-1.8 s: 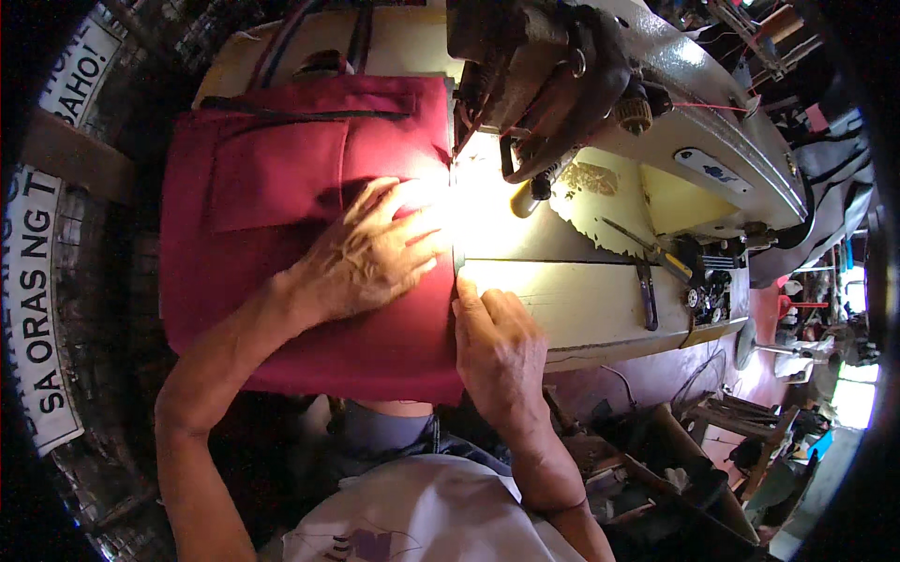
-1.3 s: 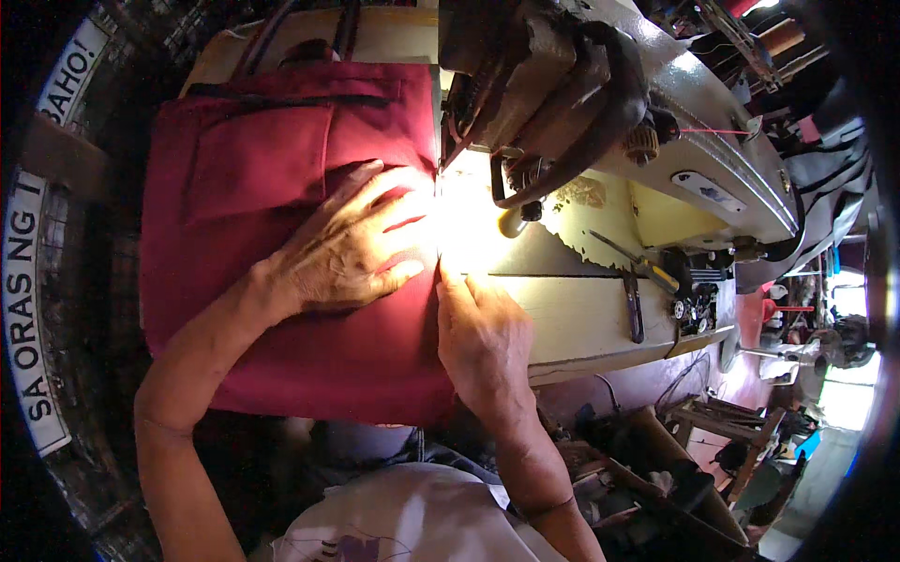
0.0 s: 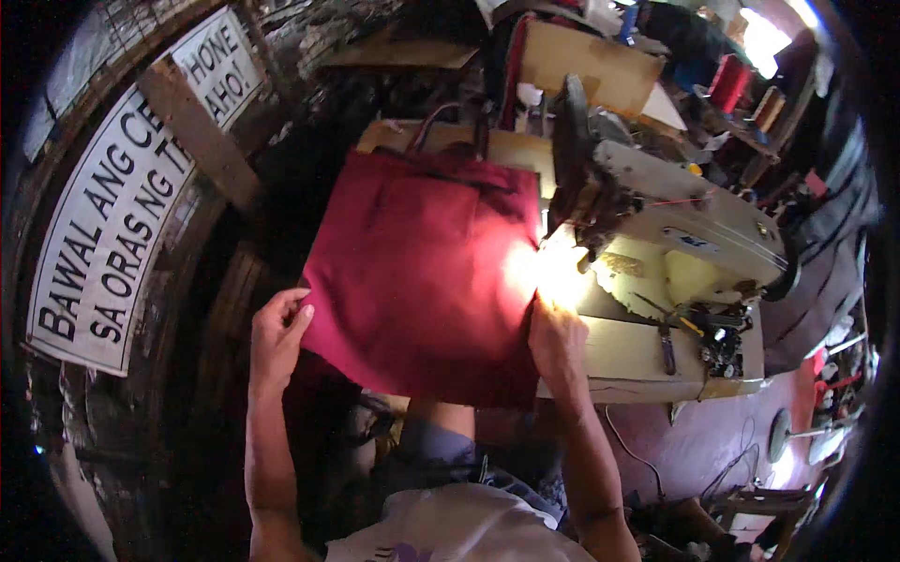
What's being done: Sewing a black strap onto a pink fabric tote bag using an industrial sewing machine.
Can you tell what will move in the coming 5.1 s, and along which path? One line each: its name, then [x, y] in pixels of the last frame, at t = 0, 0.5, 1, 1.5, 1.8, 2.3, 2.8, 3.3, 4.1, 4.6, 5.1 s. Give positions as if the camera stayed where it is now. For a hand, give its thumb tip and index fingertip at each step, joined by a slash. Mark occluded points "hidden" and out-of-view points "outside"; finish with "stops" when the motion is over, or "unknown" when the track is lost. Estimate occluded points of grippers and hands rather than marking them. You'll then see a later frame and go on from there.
pink fabric tote bag: [422, 274] [426, 273] [427, 273] [423, 273] [427, 277] [442, 287] [445, 286] [440, 281] [442, 272] [443, 269] [444, 254]
black strap: [539, 292] [534, 290] [551, 334] [542, 337] [540, 331] [537, 341] [541, 339] [536, 331] [535, 322] [534, 327] [534, 312]
left hand: [313, 304]/[313, 293] [287, 323]/[289, 314] [486, 390]/[523, 358] [437, 314]/[444, 311] [459, 326]/[456, 320] [488, 340]/[482, 349] [506, 370]/[520, 346] [516, 342]/[529, 326] [513, 327]/[537, 300] [511, 329]/[540, 302] [516, 318]/[530, 296]
right hand: [542, 308]/[541, 300] [537, 311]/[537, 305] [566, 392]/[574, 380] [573, 416]/[601, 380] [543, 353]/[564, 329] [544, 361]/[559, 341] [541, 361]/[555, 337] [538, 367]/[542, 336] [533, 370]/[533, 339] [531, 377]/[533, 346] [535, 352]/[534, 316]

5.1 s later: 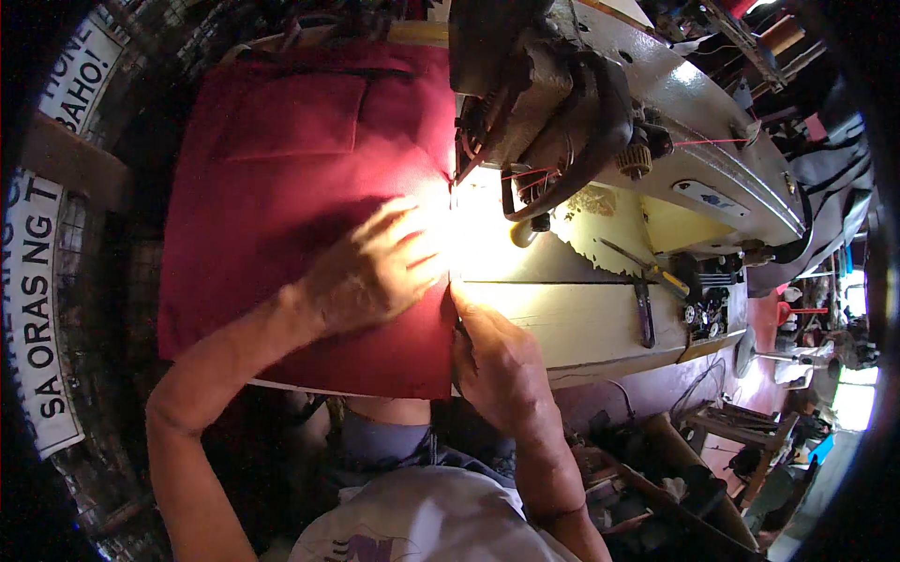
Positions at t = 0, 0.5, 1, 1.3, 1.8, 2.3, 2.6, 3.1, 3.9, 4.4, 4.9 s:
pink fabric tote bag: [309, 218] [311, 197] [314, 222] [309, 219] [312, 214] [307, 208] [311, 196] [315, 161] [321, 165] [320, 168] [320, 152]
black strap: [454, 281] [456, 278] [466, 331] [465, 328] [456, 310] [456, 318] [454, 314] [447, 295] [454, 302] [456, 290] [455, 294]
left hand: [429, 292]/[446, 257] [434, 277]/[448, 241] [445, 328]/[471, 265] [446, 327]/[470, 267] [444, 325]/[470, 268] [437, 339]/[462, 284] [434, 343]/[454, 286] [427, 283]/[446, 229] [435, 276]/[458, 246] [429, 280]/[456, 254] [427, 299]/[451, 270]
right hand: [461, 338]/[455, 287] [460, 316]/[463, 263] [463, 384]/[481, 338] [470, 383]/[474, 341] [457, 384]/[463, 343] [456, 393]/[463, 345] [452, 392]/[459, 343] [457, 329]/[455, 289] [452, 350]/[465, 312] [450, 353]/[458, 313] [454, 360]/[459, 310]

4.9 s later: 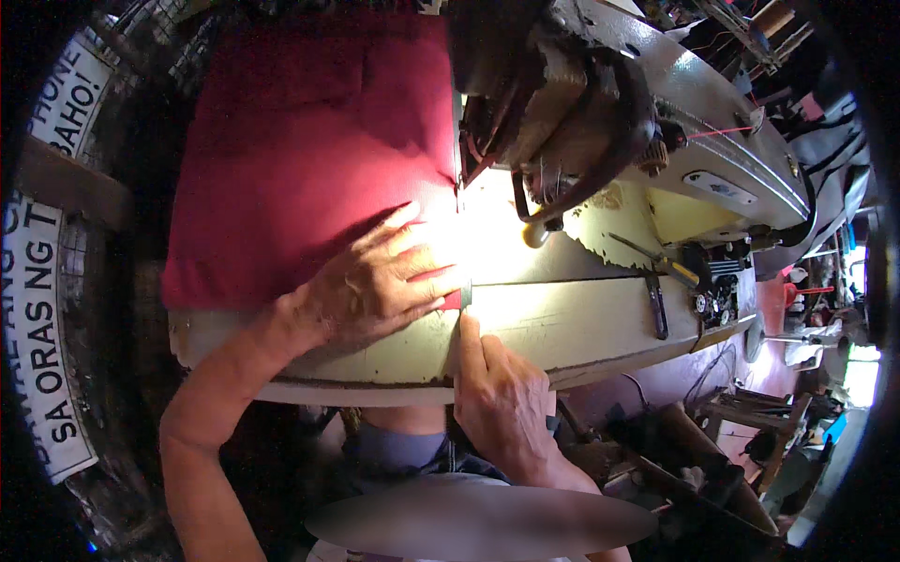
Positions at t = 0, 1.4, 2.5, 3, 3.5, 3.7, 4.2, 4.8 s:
pink fabric tote bag: [321, 162] [323, 127] [328, 129] [324, 128] [335, 125] [333, 135] [342, 139] [343, 146]
black strap: [465, 298] [455, 224] [492, 322] stops
left hand: [439, 305]/[461, 274] [423, 230]/[448, 217] [427, 231]/[464, 225] [424, 232]/[459, 224] [285, 59]/[290, 40] [237, 52]/[220, 63] [239, 60]/[229, 60] [265, 52]/[246, 64]
right hand: [469, 364]/[471, 314] [466, 281]/[468, 283] [821, 240]/[829, 228] [804, 195]/[808, 175] [806, 245]/[819, 238] [808, 255]/[819, 248] [804, 254]/[813, 247] [800, 256]/[807, 248]

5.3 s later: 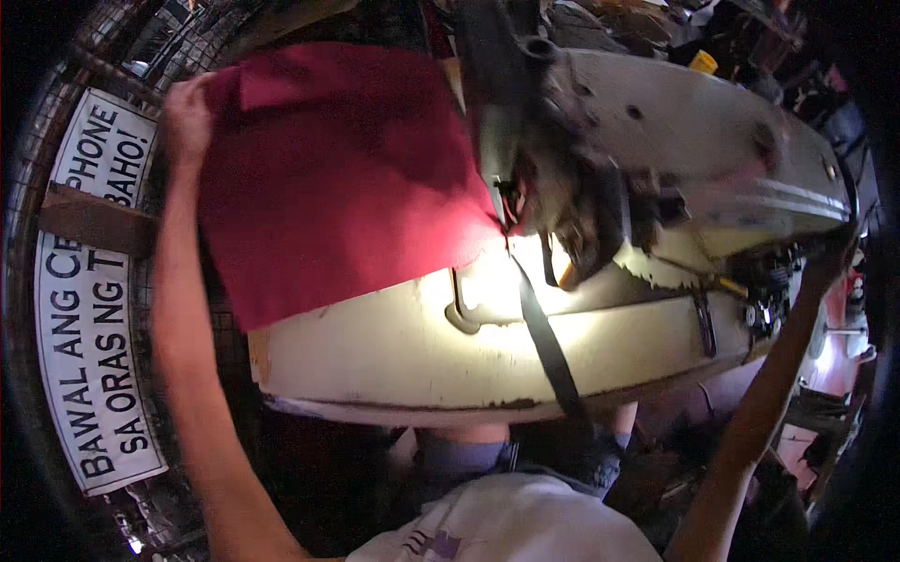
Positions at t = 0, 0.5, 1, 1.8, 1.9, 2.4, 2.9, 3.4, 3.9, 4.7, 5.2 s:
pink fabric tote bag: [337, 171] [354, 324] [357, 337] [358, 345] [356, 344] [367, 346] [374, 345] [373, 335] stops
black strap: [546, 344] [546, 344] [561, 351] [567, 383] [566, 383] [512, 289] [519, 278] [512, 296] [545, 365] stops
purple thread snips: [705, 322] [705, 322] [705, 322] [705, 322] [705, 322] [705, 322] [705, 322] [705, 322] [672, 306] [533, 295] [530, 292]
left hand: [199, 90]/[209, 76] [261, 421]/[244, 407] [473, 340]/[477, 307] [478, 272]/[479, 274] [482, 278]/[478, 278] [497, 310]/[489, 292] [508, 332]/[516, 297] [496, 299]/[508, 278] [494, 304]/[497, 286] [492, 304]/[502, 279] [493, 303]/[507, 279]
right hand: [847, 235]/[850, 222] [817, 257]/[831, 237] [533, 279]/[533, 269] [529, 283]/[527, 266] [526, 283]/[524, 263] [517, 296]/[529, 273] [522, 288]/[527, 290] [519, 315]/[522, 305] [679, 324]/[681, 303] [539, 288]/[554, 285] [542, 296]/[548, 293]

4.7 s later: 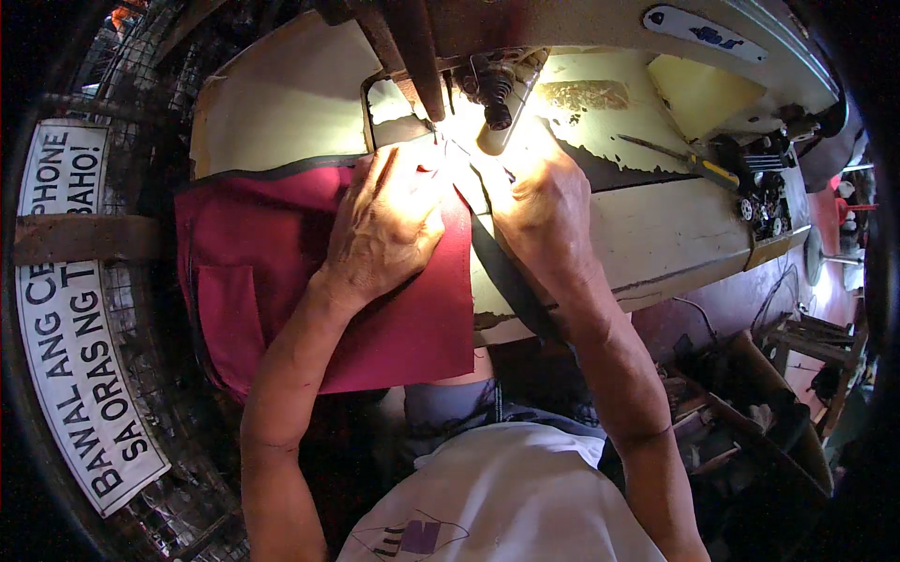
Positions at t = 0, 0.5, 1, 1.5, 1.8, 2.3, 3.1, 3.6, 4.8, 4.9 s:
pink fabric tote bag: [321, 278] [317, 275] [315, 274] [315, 272] [314, 271] [310, 267] [309, 253] [317, 273] [329, 291] [323, 288]
black strap: [502, 273] [502, 273] [502, 273] [502, 273] [502, 273] [502, 273] [450, 191] [478, 230] [469, 231] [469, 231]
purple thread snips: [478, 194] [475, 191] [473, 187] [475, 184] [476, 180] [558, 155] [576, 174] stops
left hand: [434, 211]/[441, 181] [434, 210]/[446, 180] [436, 210]/[452, 170] [433, 207]/[455, 169] [432, 206]/[456, 169] [432, 209]/[446, 179] [438, 197]/[443, 169] [440, 362]/[457, 319] [462, 359]/[478, 335] [455, 317]/[464, 292]
right hand: [485, 186]/[502, 180] [491, 196]/[497, 191] [494, 200]/[497, 197] [488, 175]/[483, 161] [492, 184]/[505, 192] [565, 181]/[563, 142] [459, 209]/[458, 178] [499, 251]/[504, 226] [487, 280]/[484, 257] [488, 284]/[484, 263]

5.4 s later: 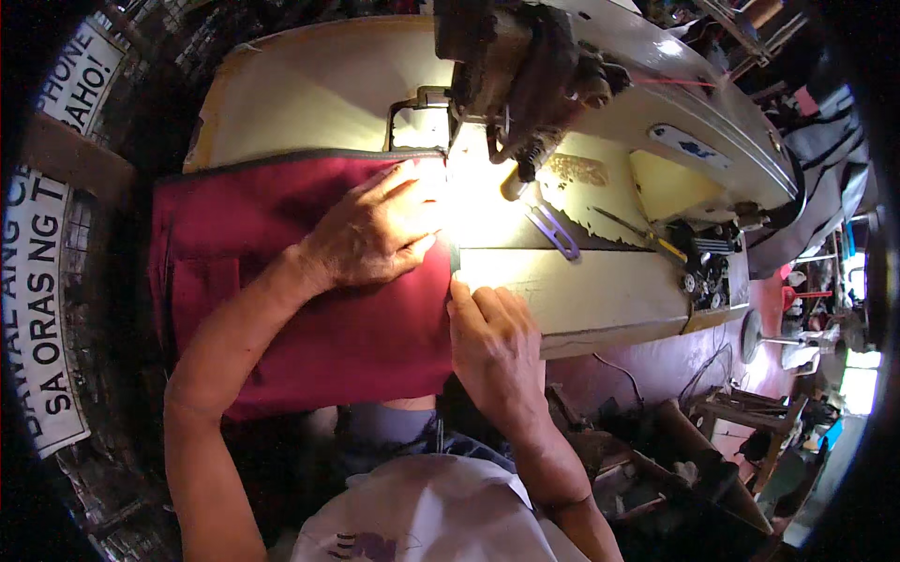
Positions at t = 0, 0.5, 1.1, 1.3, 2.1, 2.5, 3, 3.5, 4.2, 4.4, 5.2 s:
pink fabric tote bag: [307, 281] [310, 265] [308, 256] [306, 250] [312, 237] [314, 243] [308, 262] [306, 256] [308, 253] [306, 249] [304, 213]
black strap: [454, 259] [449, 238] [450, 222] [449, 215] [447, 185] [467, 249] [466, 261] [455, 244] [455, 253] [456, 253] [449, 198]
left hand: [423, 235]/[450, 213] [429, 216]/[439, 198] [432, 240]/[441, 217] [429, 229]/[436, 213] [432, 206]/[439, 186] [418, 387]/[446, 341] [411, 394]/[439, 352] [414, 256]/[430, 224] [423, 267]/[459, 233] [427, 270]/[456, 237] [434, 220]/[444, 199]
right hand: [457, 310]/[457, 288] [459, 283]/[455, 247] [459, 271]/[454, 233] [456, 266]/[453, 231] [455, 227]/[456, 201] [473, 283]/[479, 269] [463, 281]/[469, 268] [459, 286]/[461, 268] [459, 303]/[457, 272] [459, 302]/[454, 271] [455, 254]/[456, 219]

